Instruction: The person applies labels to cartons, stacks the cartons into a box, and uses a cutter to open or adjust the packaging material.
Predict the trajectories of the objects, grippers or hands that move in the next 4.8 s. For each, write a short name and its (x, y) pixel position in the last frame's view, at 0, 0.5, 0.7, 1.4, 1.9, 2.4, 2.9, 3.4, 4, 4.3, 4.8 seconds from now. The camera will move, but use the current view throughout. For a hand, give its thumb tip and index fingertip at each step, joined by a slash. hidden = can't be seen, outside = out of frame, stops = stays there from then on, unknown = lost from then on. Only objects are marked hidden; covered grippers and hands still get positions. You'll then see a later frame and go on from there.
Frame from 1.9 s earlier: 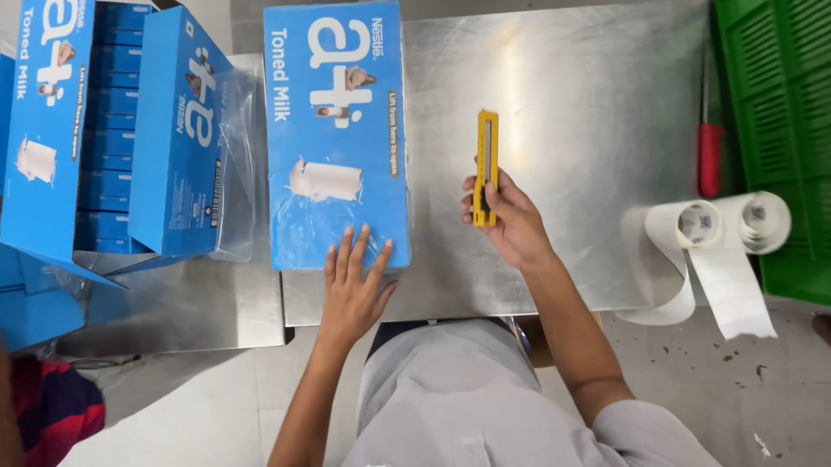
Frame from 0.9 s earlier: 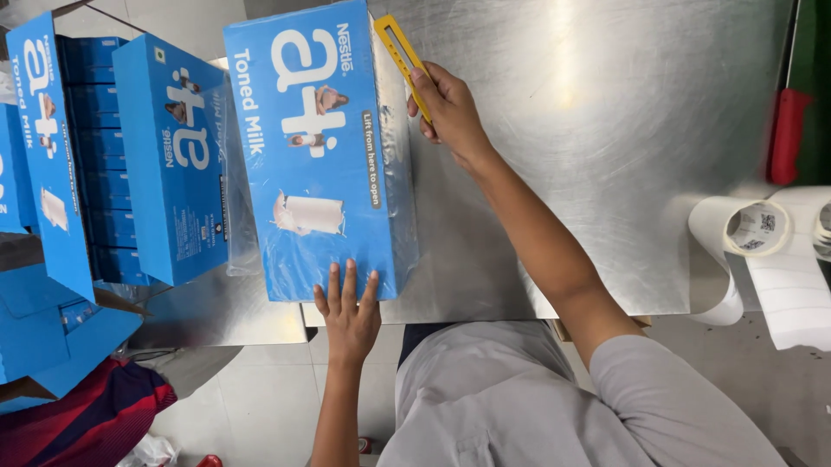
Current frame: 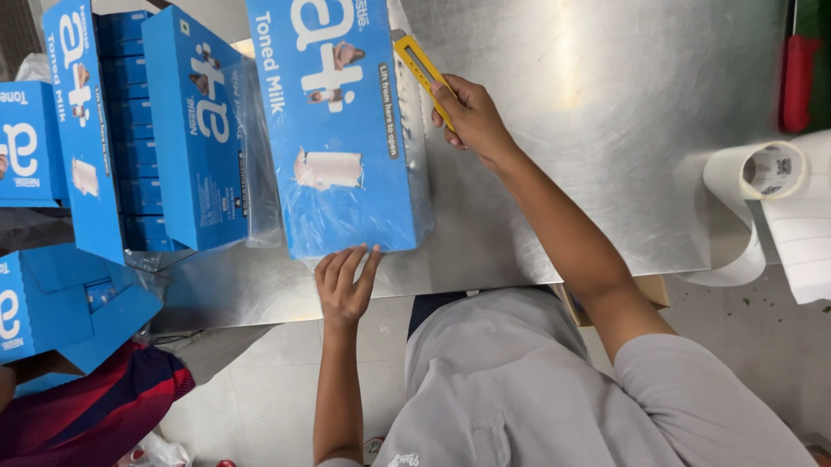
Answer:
yellow box cutter: (426, 82) (438, 127) (455, 159) (478, 226) (482, 232) (436, 218) (424, 219) (459, 240) (501, 92) outside (518, 113)
large blue Nestle milk box: (335, 117) (335, 117) (335, 117) (335, 117) (335, 117) (335, 117) (335, 117) (335, 117) (335, 117) (369, 79) (340, 137)
clear plastic wrap: (340, 149) (347, 154) (350, 148) (349, 138) (341, 127) (351, 131) (362, 129) (332, 105) (296, 101) (313, 46) (327, 99)
left hand: (374, 254)/(376, 247) (376, 248)/(379, 244) (381, 243)/(384, 239) (385, 232)/(387, 228) (394, 214)/(385, 202) (389, 196)/(393, 188) (398, 194)/(402, 187) (273, 155)/(286, 154) (413, 201)/(377, 168) (464, 191)/(444, 161) (278, 269)/(262, 262)
right hand: (437, 83)/(419, 85) (447, 132)/(436, 139) (463, 161)/(452, 173) (485, 229)/(472, 237) (484, 248)/(478, 237) (435, 243)/(438, 233) (417, 246)/(431, 231) (458, 259)/(465, 249) (508, 103)/(488, 104) outside (515, 124)/(501, 114)

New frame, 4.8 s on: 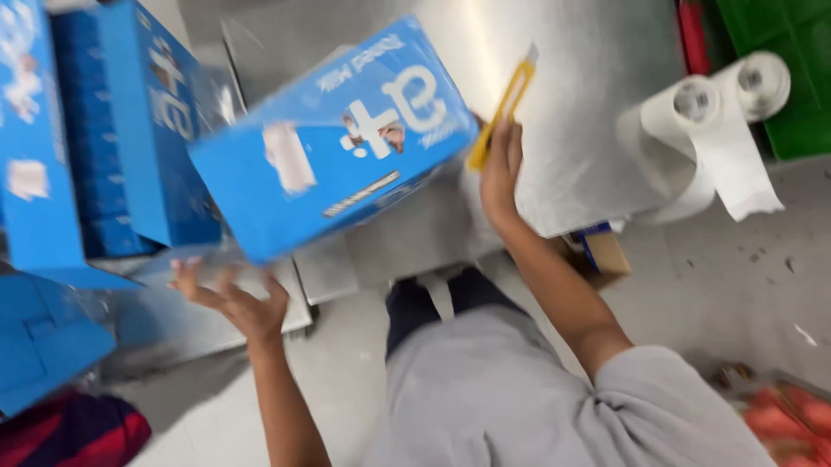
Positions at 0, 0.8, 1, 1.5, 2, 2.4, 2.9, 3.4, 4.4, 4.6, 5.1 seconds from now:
yellow box cutter: (504, 112) (464, 252) (459, 242) (524, 217) (460, 180) (451, 156) (455, 186) (454, 253) (437, 248) (436, 244) (443, 238)
large blue Nestle milk box: (338, 140) (322, 168) stops
clear plastic wrap: (331, 97) (357, 181) (355, 181) (360, 175) (351, 163) (363, 154) (362, 155) (356, 156) (341, 165) (340, 165) (334, 202)
left hand: (281, 271)/(265, 262) (410, 244)/(402, 239) (405, 245)/(406, 238) (395, 254)/(400, 250) (409, 247)/(401, 237) (404, 249)/(407, 242) (400, 252)/(410, 242) (396, 249)/(404, 242) (393, 246)/(394, 237) (392, 249)/(393, 239) (387, 290)/(394, 283)
right hand: (502, 121)/(488, 114) (480, 264)/(483, 245) (475, 255)/(477, 236) (532, 232)/(536, 220) (472, 193)/(469, 171) (461, 167)/(456, 143) (463, 196)/(458, 171) (462, 267)/(458, 238) (450, 265)/(450, 243) (451, 257)/(447, 236) (456, 253)/(453, 235)

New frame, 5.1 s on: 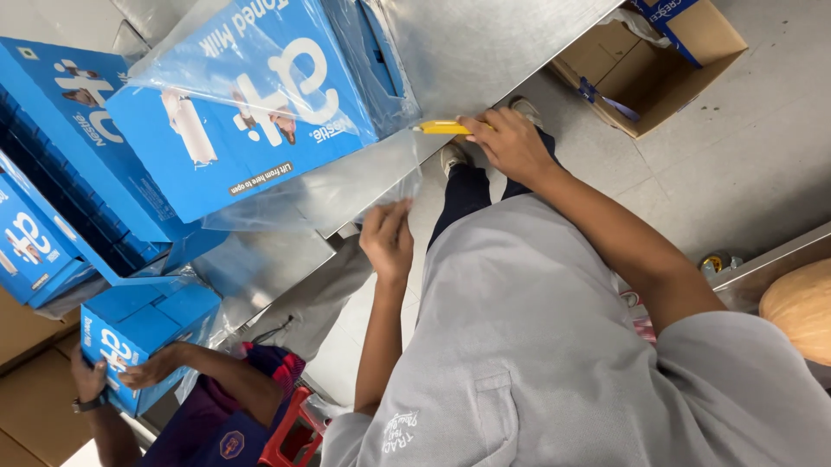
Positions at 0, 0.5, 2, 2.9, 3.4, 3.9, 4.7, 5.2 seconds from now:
yellow box cutter: (448, 127) (452, 83) (517, 107) (564, 101) (533, 122) (523, 69) (508, 80) (556, 38)
large blue Nestle milk box: (257, 104) (257, 104) (257, 104) (313, 79) (311, 70) (321, 66) (291, 72) (297, 90)
clear plastic wrap: (299, 136) (281, 83) outside (396, 168) stops
left hand: (401, 209)/(404, 200) (410, 169)/(406, 152) outside (410, 161)/(444, 76) outside outside (432, 160)/(400, 138) (452, 178)/(434, 183)
right hand: (471, 139)/(458, 118) (466, 93)/(455, 92) (528, 117)/(519, 111) (565, 121)/(561, 99) (538, 148)/(543, 115) (526, 103)/(521, 82) (519, 108)/(511, 95) (568, 47)/(547, 56)

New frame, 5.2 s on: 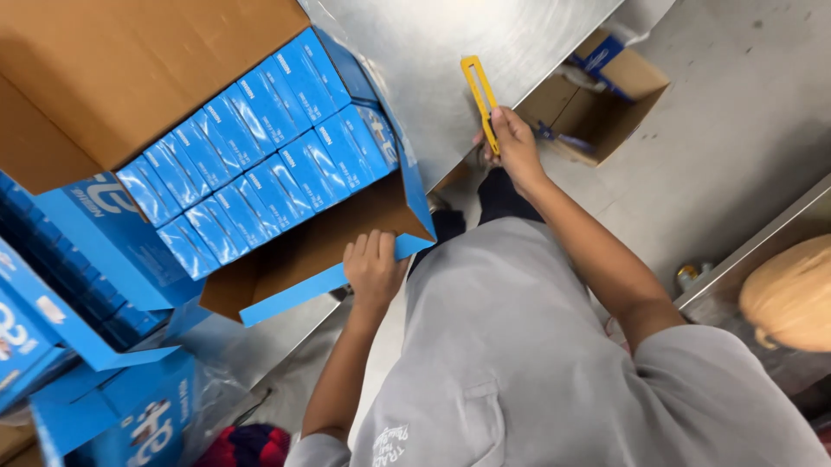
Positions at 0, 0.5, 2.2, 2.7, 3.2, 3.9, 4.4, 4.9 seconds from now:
yellow box cutter: (483, 101) outside outside stops
large blue Nestle milk box: (253, 175) (250, 188) (234, 168) (211, 135) (233, 171) (271, 169) (269, 176) (242, 217)
left hand: (409, 236)/(392, 244) (401, 255)/(381, 256) (133, 245)/(159, 239) unknown
right hand: (493, 110)/(477, 118) (485, 8)/(481, 1) (274, 96)/(313, 28) (205, 76)/outside (320, 215)/(323, 128) (442, 118)/(442, 92) (434, 115)/(428, 75) (388, 138)/(384, 102)

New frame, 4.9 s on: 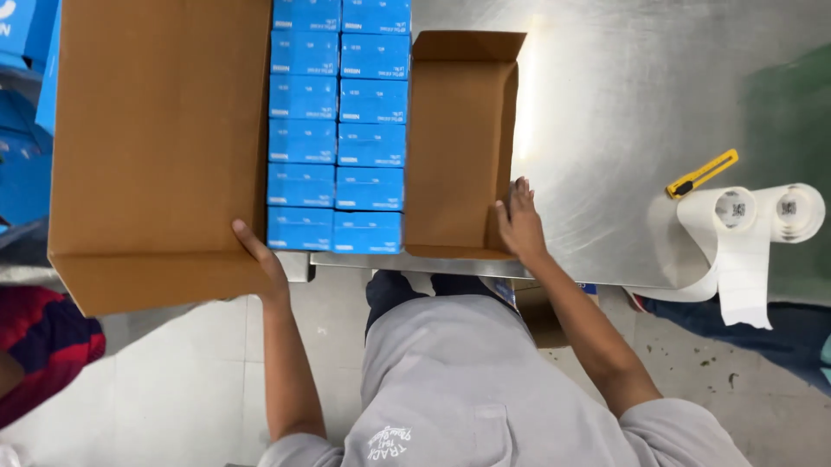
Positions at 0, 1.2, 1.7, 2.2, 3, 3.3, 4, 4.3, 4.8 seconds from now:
large blue Nestle milk box: (338, 136) (327, 133) (309, 136) (326, 136) (314, 131) (303, 121) (299, 136) (308, 136) (327, 145)
small blue milk carton: (366, 232) (366, 232) (578, 124) (570, 39) (548, 52) stops
small blue milk carton: (369, 188) (369, 188) (369, 188) (369, 188) (545, 207) (630, 165) (588, 41) (584, 48) (578, 60)
small blue milk carton: (370, 145) (370, 145) (370, 145) (370, 145) (370, 145) (370, 145) (370, 145) (370, 145) (344, 168)
left hand: (247, 226)/(233, 219) (245, 244)/(236, 227) (227, 235)/(206, 233) (244, 234)/(234, 222) (234, 236)/(224, 221) (221, 227)/(206, 214) (220, 237)/(204, 230) (226, 236)/(223, 223) (246, 240)/(237, 229)
right hand: (499, 202)/(517, 181) (603, 174)/(624, 151) (546, 159)/(582, 134) (528, 78)/(558, 45) (578, 224)/(585, 189) (619, 177)/(641, 180) (579, 64)/(588, 49) (580, 69)/(592, 56) (348, 211)/(339, 144)

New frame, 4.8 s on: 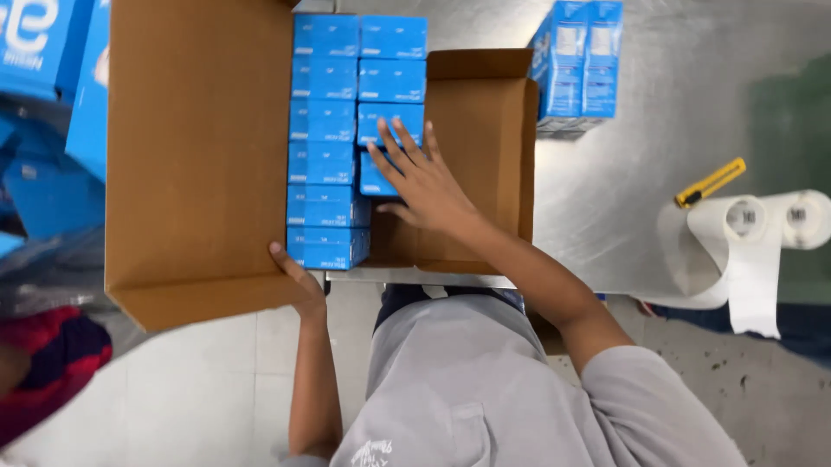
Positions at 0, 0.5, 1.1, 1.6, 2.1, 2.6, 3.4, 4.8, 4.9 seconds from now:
large blue Nestle milk box: (355, 149) (344, 127) (322, 127) (322, 148) (360, 151) (325, 139) (304, 122) (323, 139) (320, 133)
small blue milk carton: (387, 173) (597, 204) (658, 101) (627, 58) (641, 68) stops
small blue milk carton: (391, 123) (391, 123) (391, 123) (391, 123) (402, 143) (584, 209) (652, 127) (670, 73) (670, 73)
small blue milk carton: (392, 80) (392, 80) (392, 80) (392, 80) (392, 80) (392, 80) (392, 80) (412, 141) (450, 162)
left hand: (278, 245)/(265, 234) (260, 237)/(249, 216) (250, 240)/(238, 224) (250, 255)/(250, 229) (278, 248)/(259, 237) (246, 245)/(237, 225) (237, 244)/(238, 223) (245, 242)/(238, 227) (243, 238)/(234, 224)
right hand: (380, 214)/(373, 148) (615, 219)/(644, 185) (651, 116)/(667, 108) (617, 74)/(633, 58) (398, 178)/(399, 119) (635, 213)/(649, 188) (631, 146)/(671, 138) (445, 174)/(435, 131) (491, 198)/(499, 160)

